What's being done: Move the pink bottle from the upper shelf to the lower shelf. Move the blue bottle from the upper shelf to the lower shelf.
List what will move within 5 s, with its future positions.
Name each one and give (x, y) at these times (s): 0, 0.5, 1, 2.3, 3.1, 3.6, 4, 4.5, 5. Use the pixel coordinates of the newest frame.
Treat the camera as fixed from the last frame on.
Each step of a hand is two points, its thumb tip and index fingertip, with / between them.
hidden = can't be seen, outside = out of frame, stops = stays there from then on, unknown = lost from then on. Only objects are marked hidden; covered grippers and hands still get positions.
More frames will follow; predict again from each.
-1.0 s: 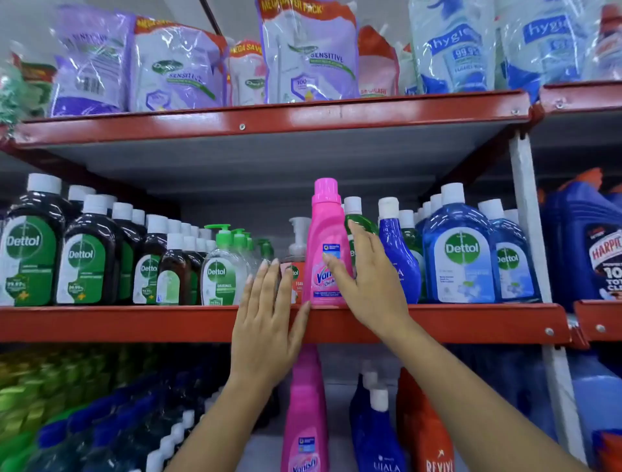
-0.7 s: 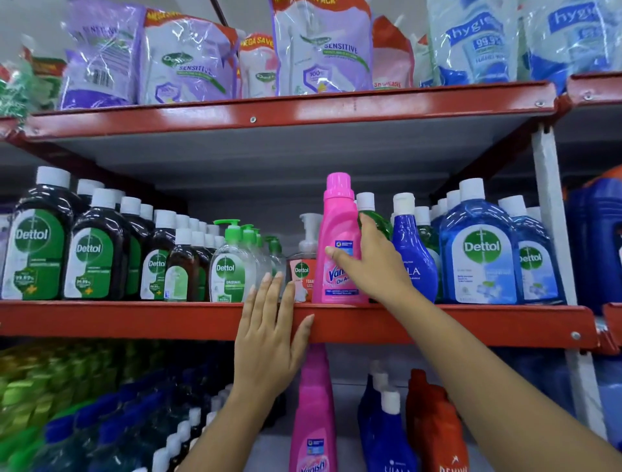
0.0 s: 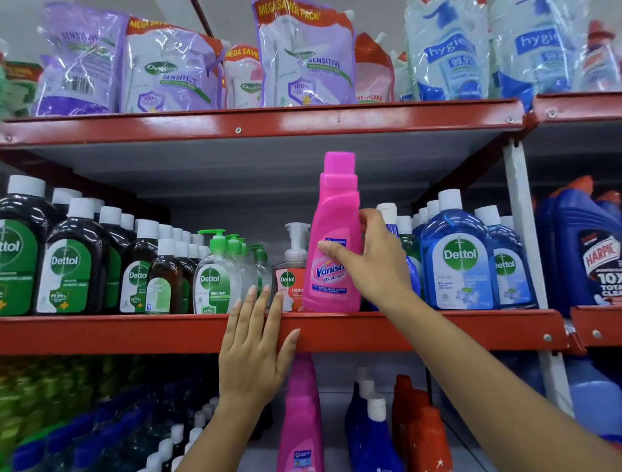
pink Vanish bottle: (334, 238) (357, 289) (335, 432) outside stops
blue Ujala bottle: (400, 255) (400, 255) (400, 255) (400, 255) (390, 261) (398, 291) (391, 442) outside outside
right hand: (318, 241)/(348, 219) (344, 297)/(369, 263) (325, 457)/(348, 405) (377, 412)/(397, 359) (382, 265)/(395, 252) (401, 296)/(406, 268) (391, 451)/(397, 408) outside/(397, 464) outside/(457, 471)

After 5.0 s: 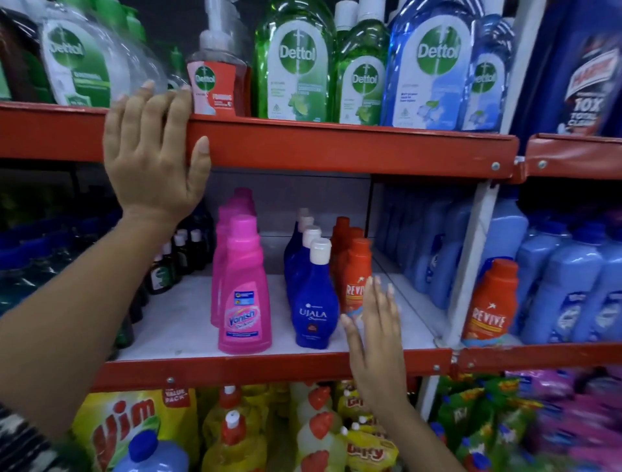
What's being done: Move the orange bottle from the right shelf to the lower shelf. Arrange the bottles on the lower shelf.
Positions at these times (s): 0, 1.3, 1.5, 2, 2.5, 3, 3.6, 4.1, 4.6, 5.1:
pink Vanish bottle: (244, 289) (244, 289) (244, 289) (244, 289) (244, 289) (244, 288) (224, 291) stops
orange Revive bottle: (492, 304) (414, 284) (380, 285) (375, 298) stops
left hand: (194, 129)/(171, 85) (190, 129)/(168, 89) (189, 125)/(166, 86) (195, 129)/(168, 90) (243, 279)/(213, 243) (217, 318)/(228, 298) (183, 315)/(208, 301) (290, 299)/(313, 295) (293, 307)/(315, 303) (375, 293)/(381, 288)
right hand: (347, 316)/(373, 279) (410, 280)/(432, 252) (379, 271)/(393, 250) (372, 288)/(390, 265) (305, 319)/(322, 285) (241, 308)/(258, 290) (238, 311)/(260, 284) (315, 309)/(327, 294) (316, 314)/(327, 291) (390, 300)/(396, 288)

